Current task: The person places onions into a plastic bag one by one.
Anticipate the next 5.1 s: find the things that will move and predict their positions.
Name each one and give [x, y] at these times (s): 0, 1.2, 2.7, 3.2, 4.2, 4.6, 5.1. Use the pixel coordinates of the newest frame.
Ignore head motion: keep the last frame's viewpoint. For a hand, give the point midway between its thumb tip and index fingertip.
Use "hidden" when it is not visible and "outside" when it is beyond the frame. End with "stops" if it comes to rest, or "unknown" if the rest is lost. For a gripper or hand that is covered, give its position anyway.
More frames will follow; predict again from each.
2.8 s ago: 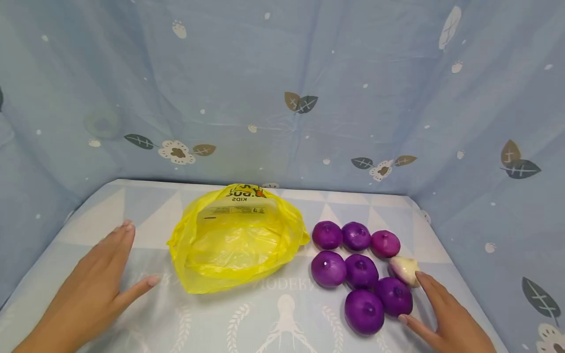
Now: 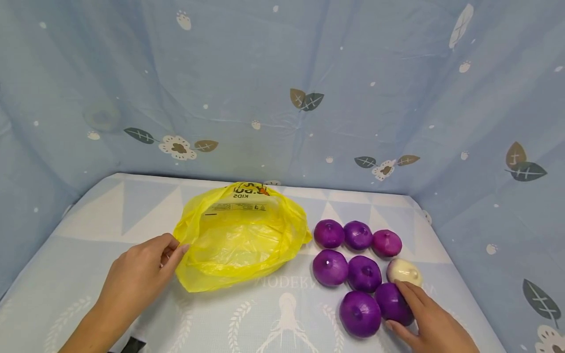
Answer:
dark purple onion: [394, 303] [391, 292] [375, 285] [360, 281] [318, 259] [301, 256] [284, 252]
right hand: [386, 304] [383, 295] [367, 290] [354, 286] [315, 262] [299, 259] [279, 256]

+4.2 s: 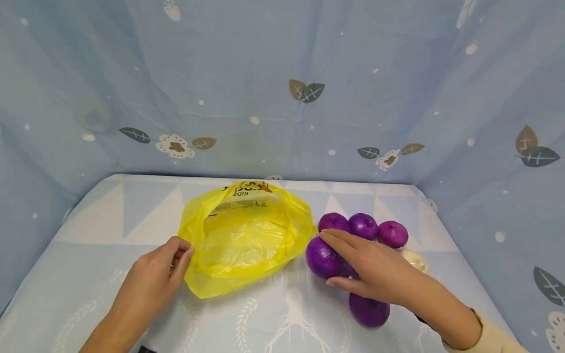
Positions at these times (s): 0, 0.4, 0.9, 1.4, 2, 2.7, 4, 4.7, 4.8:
dark purple onion: [325, 257] [307, 255] [289, 252] [265, 247] [232, 244] [225, 231] [217, 227] [212, 215] [212, 215]
right hand: [321, 259] [304, 257] [284, 254] [260, 250] [227, 247] [221, 233] [216, 229] [212, 224] [211, 222]

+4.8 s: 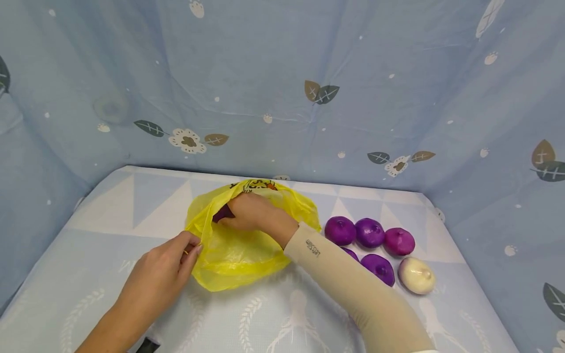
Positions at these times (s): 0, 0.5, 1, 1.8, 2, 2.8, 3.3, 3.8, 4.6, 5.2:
right hand: [220, 218] [223, 219] [229, 215] [242, 245] [245, 248] [309, 258] [339, 257] [341, 265] stops

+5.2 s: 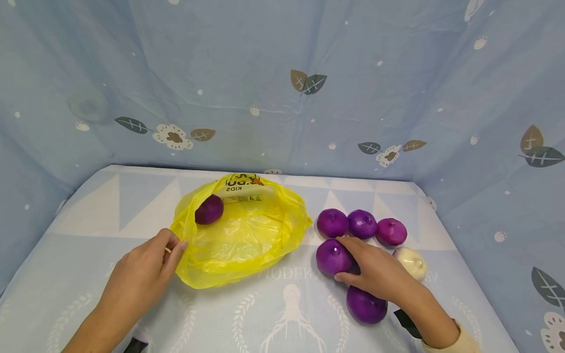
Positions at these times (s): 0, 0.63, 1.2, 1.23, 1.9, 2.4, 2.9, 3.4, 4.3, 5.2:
purple onion with white tip: [334, 258] [333, 252] [328, 244] [328, 244] [308, 240] [277, 240] [266, 228] [243, 221] [227, 202] [226, 200]
right hand: [334, 259] [334, 253] [330, 248] [329, 248] [306, 247] [277, 244] [266, 230] [243, 223] [229, 206] [228, 201]

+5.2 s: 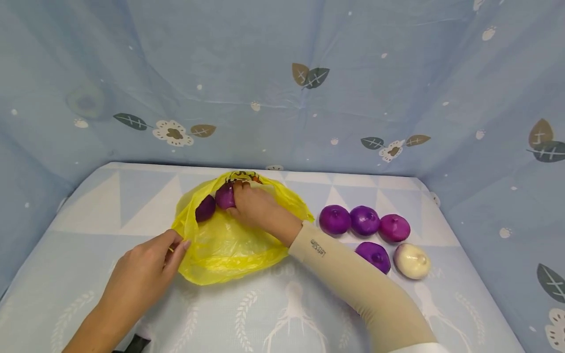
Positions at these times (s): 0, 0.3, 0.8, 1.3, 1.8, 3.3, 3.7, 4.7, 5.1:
right hand: [230, 198] [228, 199] [240, 211] [244, 206] [245, 213] [272, 245] [308, 266] [364, 304] [364, 301]

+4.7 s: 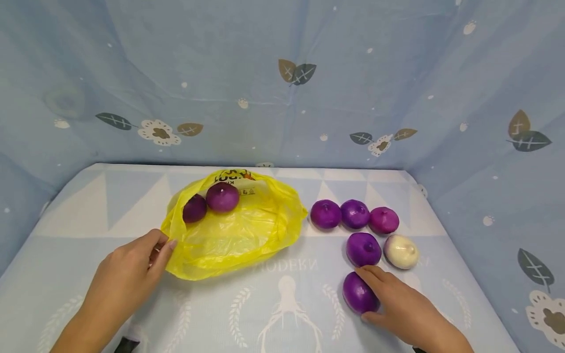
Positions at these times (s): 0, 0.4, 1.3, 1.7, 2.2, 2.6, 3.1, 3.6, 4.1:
large purple onion: [361, 292] [361, 291] [361, 294] [360, 295] [349, 292] [334, 284] [311, 271] [280, 237] [254, 217]
right hand: [356, 296] [356, 293] [356, 295] [354, 297] [343, 295] [329, 287] [309, 275] [279, 245] [256, 223]

